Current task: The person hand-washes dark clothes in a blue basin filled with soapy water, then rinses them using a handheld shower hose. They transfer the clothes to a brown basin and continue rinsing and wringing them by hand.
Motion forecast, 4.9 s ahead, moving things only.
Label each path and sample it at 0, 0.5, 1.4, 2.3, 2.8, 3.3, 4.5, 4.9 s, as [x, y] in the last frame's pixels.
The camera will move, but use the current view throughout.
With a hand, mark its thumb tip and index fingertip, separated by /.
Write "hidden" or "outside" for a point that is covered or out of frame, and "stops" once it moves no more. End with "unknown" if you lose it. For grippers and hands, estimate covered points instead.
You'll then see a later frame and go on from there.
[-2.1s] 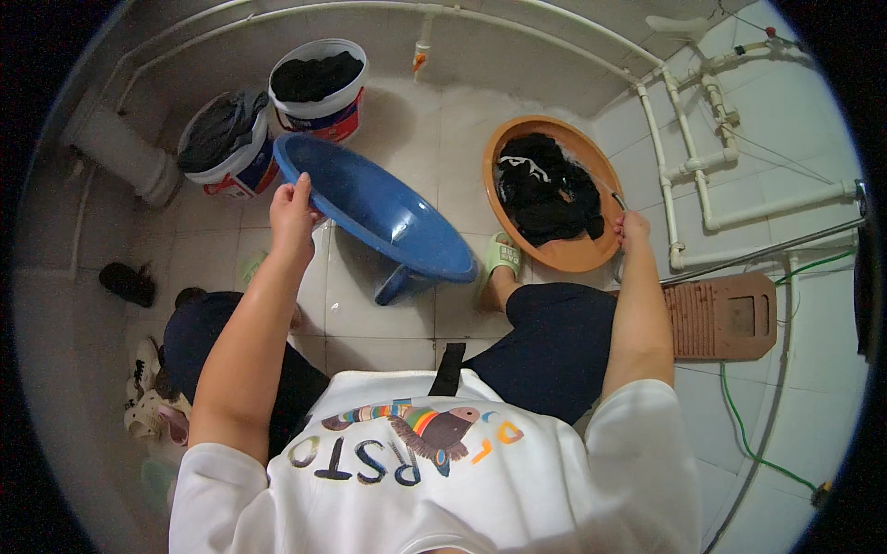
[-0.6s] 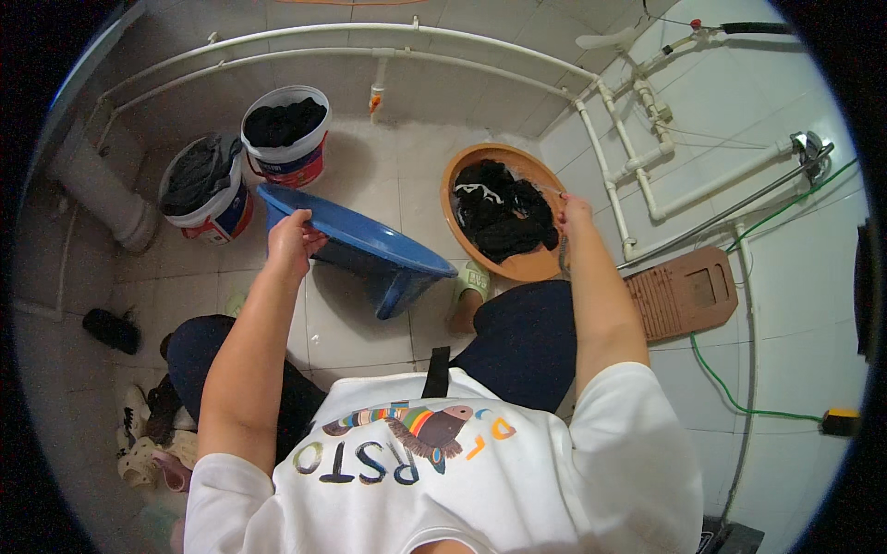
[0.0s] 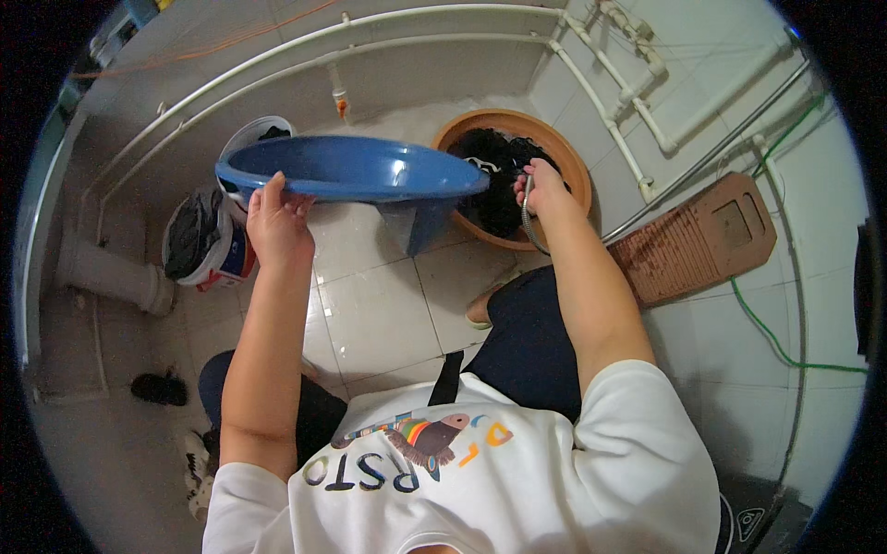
blue plastic basin: [358, 173] [434, 100] [483, 116] [453, 108] [396, 137] [376, 179] [497, 149] [497, 149]
orange-brown plastic basin: [513, 180] [513, 180] [513, 180] [434, 212] [389, 267] [399, 268] [399, 268] [389, 258]
metal shower hose: [686, 177] [676, 180] [655, 190] [647, 173] [640, 182] [644, 177] [637, 196] [623, 189]
bunch of wet black clothes: [499, 180] [499, 180] [499, 180] [427, 198] [380, 253] [408, 272] [405, 244] [383, 245]
left hand: [278, 175]/[275, 182] [428, 86]/[420, 99] [457, 234]/[455, 242] [362, 246]/[359, 253] [312, 311]/[316, 324] [280, 243]/[292, 242] [412, 199]/[414, 205] [324, 316]/[318, 313]
right hand: [532, 160]/[524, 169] [541, 156]/[526, 161] [559, 165]/[557, 170] [522, 148]/[523, 153] [481, 162]/[484, 165] [458, 177]/[460, 179] [501, 218]/[486, 216] [488, 211]/[484, 201]

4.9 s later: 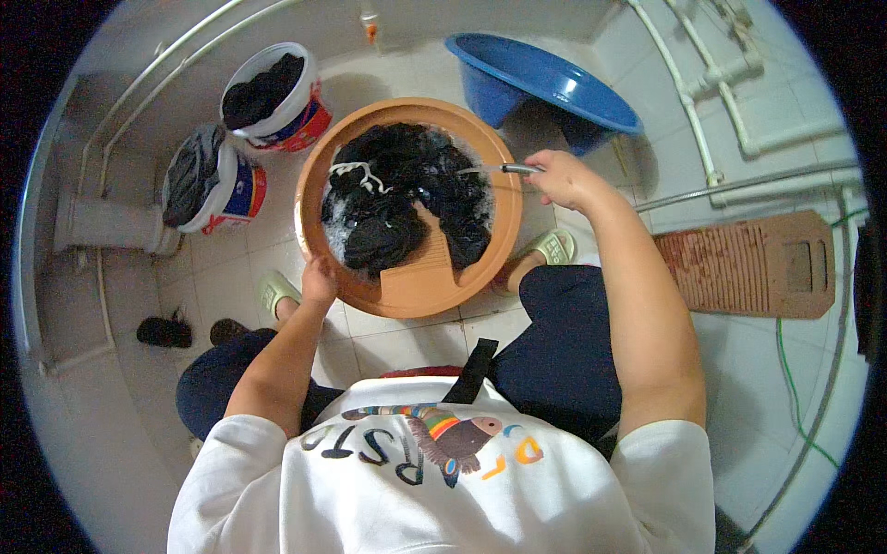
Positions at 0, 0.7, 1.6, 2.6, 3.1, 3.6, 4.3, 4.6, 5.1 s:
blue plastic basin: [541, 89] [533, 81] [552, 107] stops
metal shower hose: [700, 193] [742, 186] [730, 180] [713, 203] [708, 196] [713, 210] [712, 197] stops
left hand: [331, 266]/[325, 261] [348, 284]/[353, 288] [353, 280]/[358, 284] [307, 255]/[311, 254] [287, 228]/[294, 225] [314, 213]/[319, 207] [310, 220]/[312, 215] [311, 219]/[315, 213] [316, 219]/[319, 215]
right hand: [530, 178]/[527, 163] [522, 122]/[527, 114] [521, 138]/[530, 133] [523, 140]/[512, 125] [536, 145]/[529, 131] stops

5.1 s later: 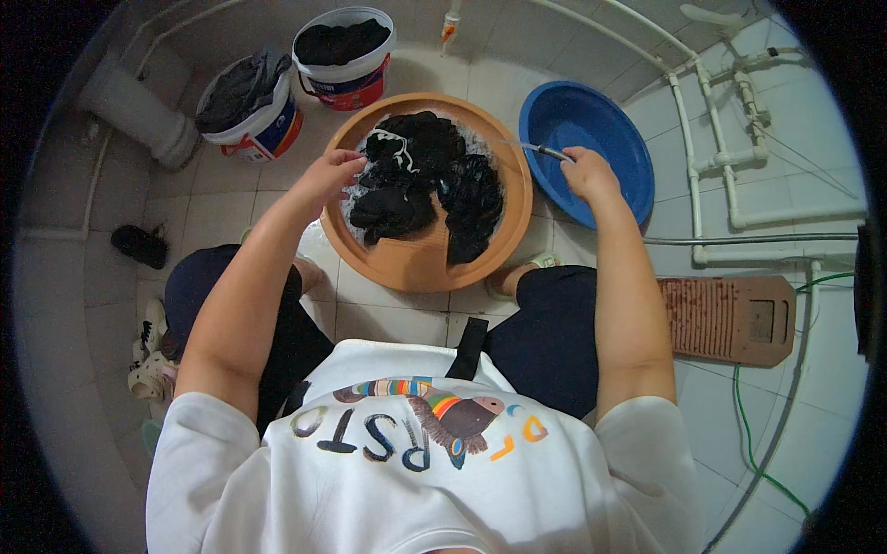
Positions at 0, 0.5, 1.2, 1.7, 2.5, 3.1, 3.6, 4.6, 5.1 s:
blue plastic basin: [589, 141] [589, 141] [589, 141] [587, 151] [596, 193] [597, 189] stops
metal shower hose: [700, 241] [649, 212] [608, 232] [608, 199] [617, 204] [638, 219] [608, 211] [674, 245] [646, 224]
left hand: [364, 159]/[364, 160] [439, 179]/[454, 192] [427, 172]/[436, 179] [427, 158]/[437, 164] [457, 145]/[465, 151] [461, 130]/[471, 138] [446, 160]/[455, 166] [404, 203]/[403, 202] [411, 238]/[420, 214]
right hand: [567, 163]/[565, 153] [473, 175]/[480, 158] [606, 153]/[605, 174] [571, 221]/[582, 202] [557, 255]/[568, 250] [590, 242]/[599, 235] [614, 218]/[618, 224] [537, 179]/[535, 172] [548, 192]/[540, 178]

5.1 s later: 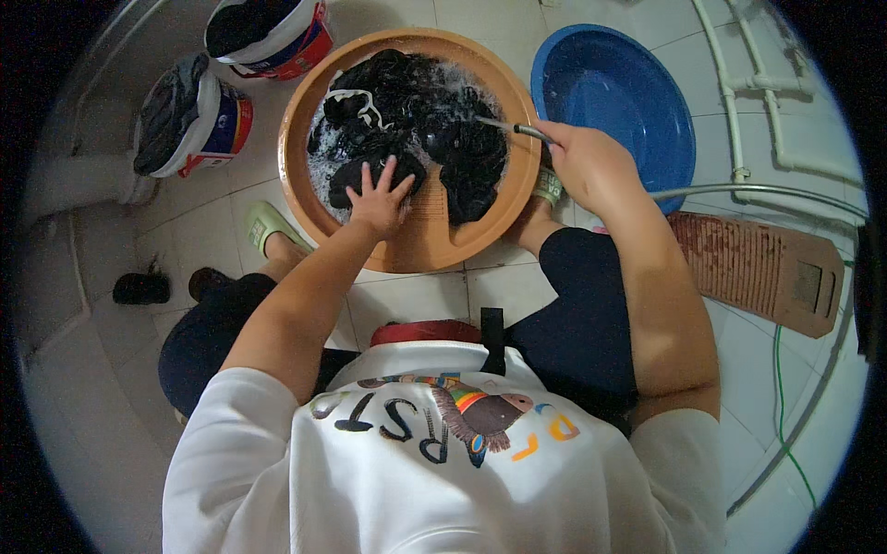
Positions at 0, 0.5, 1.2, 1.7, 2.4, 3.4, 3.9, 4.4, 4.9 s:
metal shower hose: [693, 190] [655, 154] [672, 180] [688, 186] [675, 161] [667, 164] [656, 164] [639, 160] [655, 167]
bunch of wet black clothes: [399, 136] [404, 136] [400, 125] [410, 125] [360, 118] [385, 122] [382, 126] [387, 134] [385, 124]
left hand: [402, 207]/[406, 177] [359, 179]/[355, 183] [355, 192]/[339, 180] [474, 220]/[488, 190] [395, 119]/[394, 119] [376, 170]/[363, 167] [360, 194]/[350, 166] [347, 202]/[349, 188] [302, 134]/[309, 122]
right hand: [558, 146]/[544, 125] [546, 140]/[538, 127] [545, 129]/[537, 115] [570, 139]/[561, 124] [560, 155]/[550, 139] [556, 156]/[546, 139] [547, 155]/[539, 139] [541, 161]/[532, 143] [540, 149]/[532, 133]

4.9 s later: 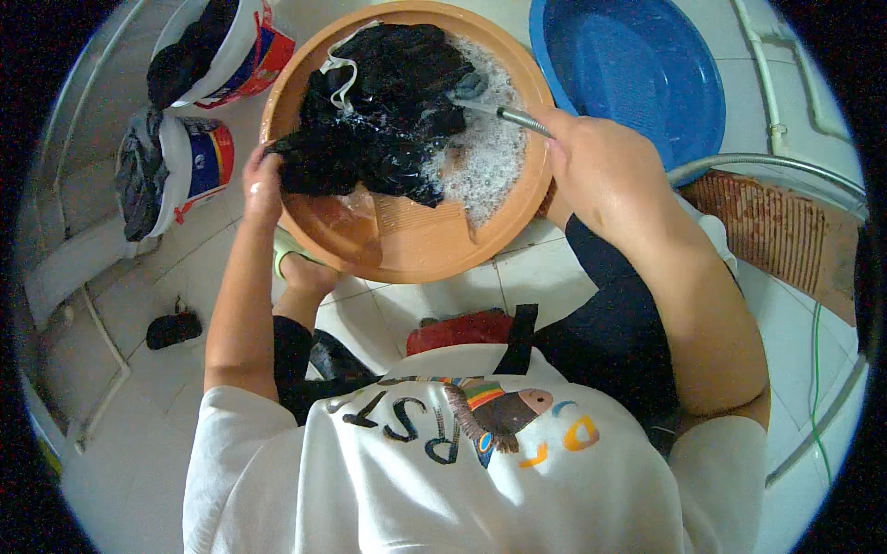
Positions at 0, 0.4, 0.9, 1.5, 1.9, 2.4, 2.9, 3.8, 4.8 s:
metal shower hose: [707, 162] [714, 173] [705, 156] [711, 167] [709, 159] [699, 141] [720, 166] [717, 155] [707, 151]
bunch of wet black clothes: [371, 118] [358, 127] [382, 113] [359, 126] [373, 119] [386, 111] [365, 137] [387, 134] [372, 122]
left hand: [278, 158]/[283, 142] [263, 145]/[256, 129] [354, 214]/[349, 190] [260, 154]/[253, 120] [310, 172]/[297, 144] [344, 176]/[341, 163] [297, 181]/[296, 147] [440, 221]/[435, 195] [357, 208]/[349, 166]
right hand: [561, 145]/[547, 121] [574, 134]/[564, 114] [571, 143]/[561, 123] [559, 134]/[545, 110] [566, 132]/[549, 108] [566, 139]/[553, 118] [572, 138]/[558, 116] [584, 141]/[570, 119] [569, 129]/[556, 109]

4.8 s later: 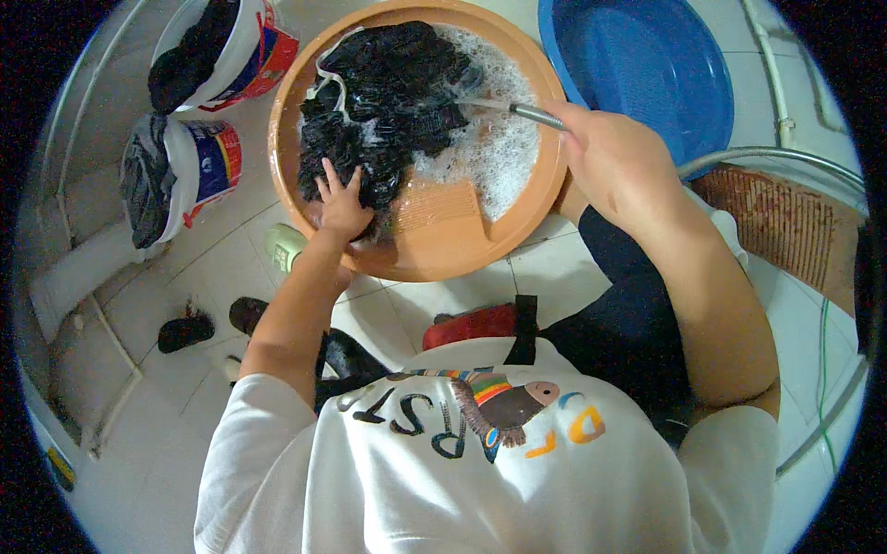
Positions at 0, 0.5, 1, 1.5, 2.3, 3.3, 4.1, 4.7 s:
metal shower hose: [712, 157] [712, 155] [732, 170] [735, 183] [706, 152] [732, 175] [703, 139] [723, 163]
bunch of wet black clothes: [377, 122] [404, 103] [371, 133] [368, 131] [391, 109] [323, 132] [394, 117] [382, 113]
left hand: [365, 208]/[356, 167] [350, 178]/[342, 162] [242, 187]/[236, 169] [212, 186]/[224, 168] [352, 174]/[348, 168] [160, 217]/[141, 196] [354, 173]/[337, 155] [332, 179]/[323, 166]
right hand: [571, 134]/[559, 112] [575, 131]/[558, 108] [574, 131]/[551, 105] [587, 121]/[571, 98] [573, 142]/[557, 121] [576, 123]/[558, 99] [576, 140]/[559, 117] [564, 136]/[549, 113]

